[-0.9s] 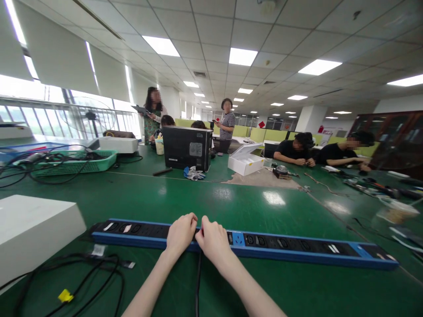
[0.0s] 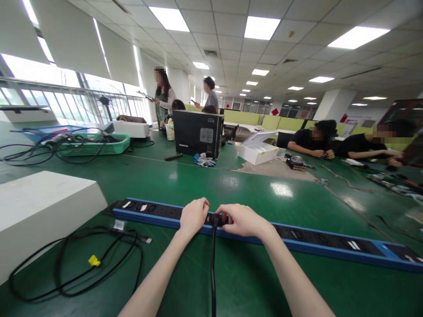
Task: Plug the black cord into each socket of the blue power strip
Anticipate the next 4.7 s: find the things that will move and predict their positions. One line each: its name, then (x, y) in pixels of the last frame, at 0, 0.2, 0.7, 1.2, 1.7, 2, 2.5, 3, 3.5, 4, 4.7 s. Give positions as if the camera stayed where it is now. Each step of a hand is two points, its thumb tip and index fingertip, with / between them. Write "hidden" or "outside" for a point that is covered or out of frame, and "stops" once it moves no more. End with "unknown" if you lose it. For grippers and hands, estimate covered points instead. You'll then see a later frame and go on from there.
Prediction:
black power cord with plug: (215, 220) (214, 221) (212, 224) (213, 223) (215, 220) (215, 220) (276, 194) (259, 223) (253, 225) stops
left hand: (206, 204)/(208, 206) (207, 205)/(208, 206) (207, 205)/(208, 207) (207, 204)/(208, 207) (208, 204)/(208, 206) (208, 205)/(208, 207) (209, 204)/(210, 206) (210, 205)/(210, 206) (209, 205)/(210, 206) (210, 204)/(210, 206) (245, 214)/(246, 218)
right hand: (225, 224)/(220, 218) (222, 222)/(218, 220) (218, 222)/(214, 216) (218, 223)/(216, 219) (220, 214)/(219, 214) (217, 218)/(218, 214) (278, 195)/(273, 190) (259, 218)/(260, 219) (254, 221)/(254, 219) stops

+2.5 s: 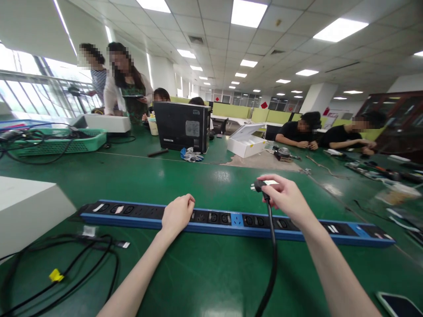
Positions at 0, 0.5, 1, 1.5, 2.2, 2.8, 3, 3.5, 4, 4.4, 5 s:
black power cord with plug: (260, 186) (244, 217) (239, 218) (239, 218) (239, 219) (245, 210) (277, 194) (281, 219) (285, 223) (281, 224) (282, 223)
left hand: (193, 201)/(194, 202) (194, 201)/(195, 202) (194, 201)/(195, 203) (194, 201)/(195, 202) (231, 208)/(232, 212) stops
right hand: (262, 186)/(258, 182) (245, 212)/(246, 212) (239, 215)/(240, 212) (239, 214)/(240, 213) (238, 212)/(239, 213) (245, 204)/(248, 204) (280, 192)/(280, 193) (284, 215)/(284, 213) (283, 217)/(283, 215) stops

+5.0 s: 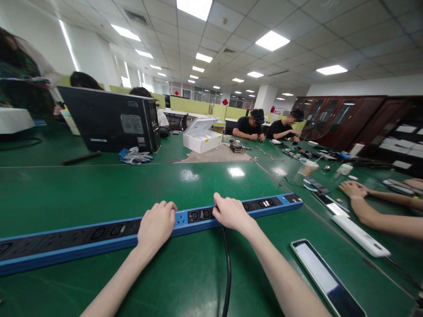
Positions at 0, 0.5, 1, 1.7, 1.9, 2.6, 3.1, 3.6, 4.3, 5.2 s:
black power cord with plug: (219, 212) (220, 212) (224, 204) (246, 203) (240, 207) (241, 199) (254, 177) (248, 192) (280, 214) (288, 175)
left hand: (172, 210)/(175, 213) (172, 211)/(175, 214) (209, 217)/(214, 206) (243, 218)/(245, 197) (244, 215)/(243, 196) (248, 203)/(245, 194) (254, 179)/(252, 173) (245, 191)/(246, 186) (276, 217)/(272, 208) (253, 215)/(266, 234)
right hand: (217, 208)/(218, 205) (217, 209)/(219, 207) (224, 198)/(227, 198) (246, 201)/(248, 200) (241, 202)/(241, 201) (343, 291)/(340, 274) (349, 297)/(339, 275) (355, 307)/(341, 276) (297, 226)/(285, 214) (285, 178)/(284, 174)

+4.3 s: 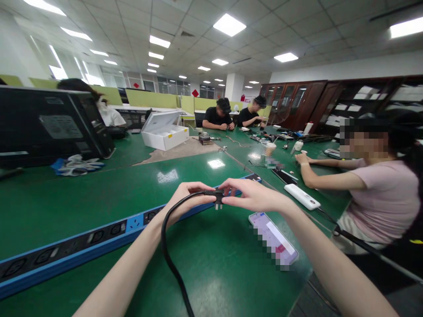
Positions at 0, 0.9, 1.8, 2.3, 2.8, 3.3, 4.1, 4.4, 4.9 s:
black power cord with plug: (218, 195) (222, 157) (213, 187) (198, 189) (194, 191) stops
left hand: (214, 198)/(215, 190) (188, 201)/(200, 215) (177, 184)/(180, 184) (171, 192)/(168, 183) (171, 195)/(168, 185) stops
right hand: (228, 201)/(224, 193) (223, 161)/(223, 157) (212, 187)/(213, 185) (196, 188)/(199, 185) (194, 192)/(196, 191) (193, 190)/(196, 186) stops

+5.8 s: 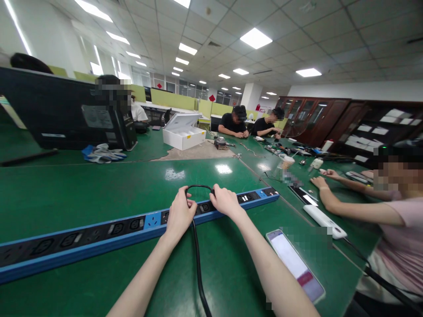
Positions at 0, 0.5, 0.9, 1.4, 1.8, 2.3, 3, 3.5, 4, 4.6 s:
black power cord with plug: (213, 195) (213, 195) (213, 193) (214, 194) (219, 184) (237, 191) (241, 194) (239, 197) (237, 196) (238, 200)
left hand: (192, 201)/(190, 187) (193, 201)/(190, 187) (193, 201)/(190, 187) (194, 200)/(190, 186) (198, 196)/(191, 186) (208, 203)/(206, 200) (231, 225)/(233, 223) (232, 222)/(231, 223) (203, 204)/(201, 203) (205, 205)/(201, 204)
right hand: (212, 194)/(216, 192) (212, 194)/(216, 193) (212, 193)/(217, 192) (213, 193)/(217, 191) (219, 182)/(222, 182) (235, 187)/(239, 189) (242, 188)/(240, 192) (244, 198)/(242, 194) (240, 198)/(240, 193) (237, 199)/(238, 194)

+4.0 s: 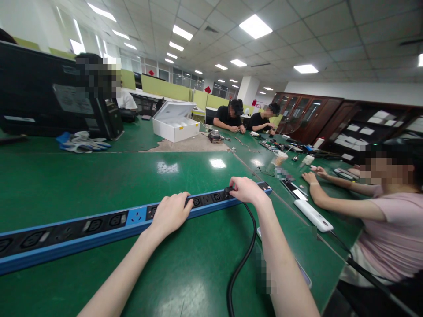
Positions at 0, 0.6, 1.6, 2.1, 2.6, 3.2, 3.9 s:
black power cord with plug: (229, 191) (230, 195) (230, 195) (231, 194) (236, 169) (228, 177) (219, 179)
left hand: (193, 199)/(191, 198) (195, 200)/(192, 199) (198, 201)/(192, 201) (198, 202)/(191, 200) (202, 200)/(198, 195) (241, 207)/(234, 205) (207, 185)/(205, 181)
right hand: (233, 193)/(232, 188) (229, 194)/(230, 189) (229, 190)/(229, 188) (229, 191)/(230, 187) (237, 166)/(239, 163) (229, 171)/(229, 173) (224, 181)/(219, 176)

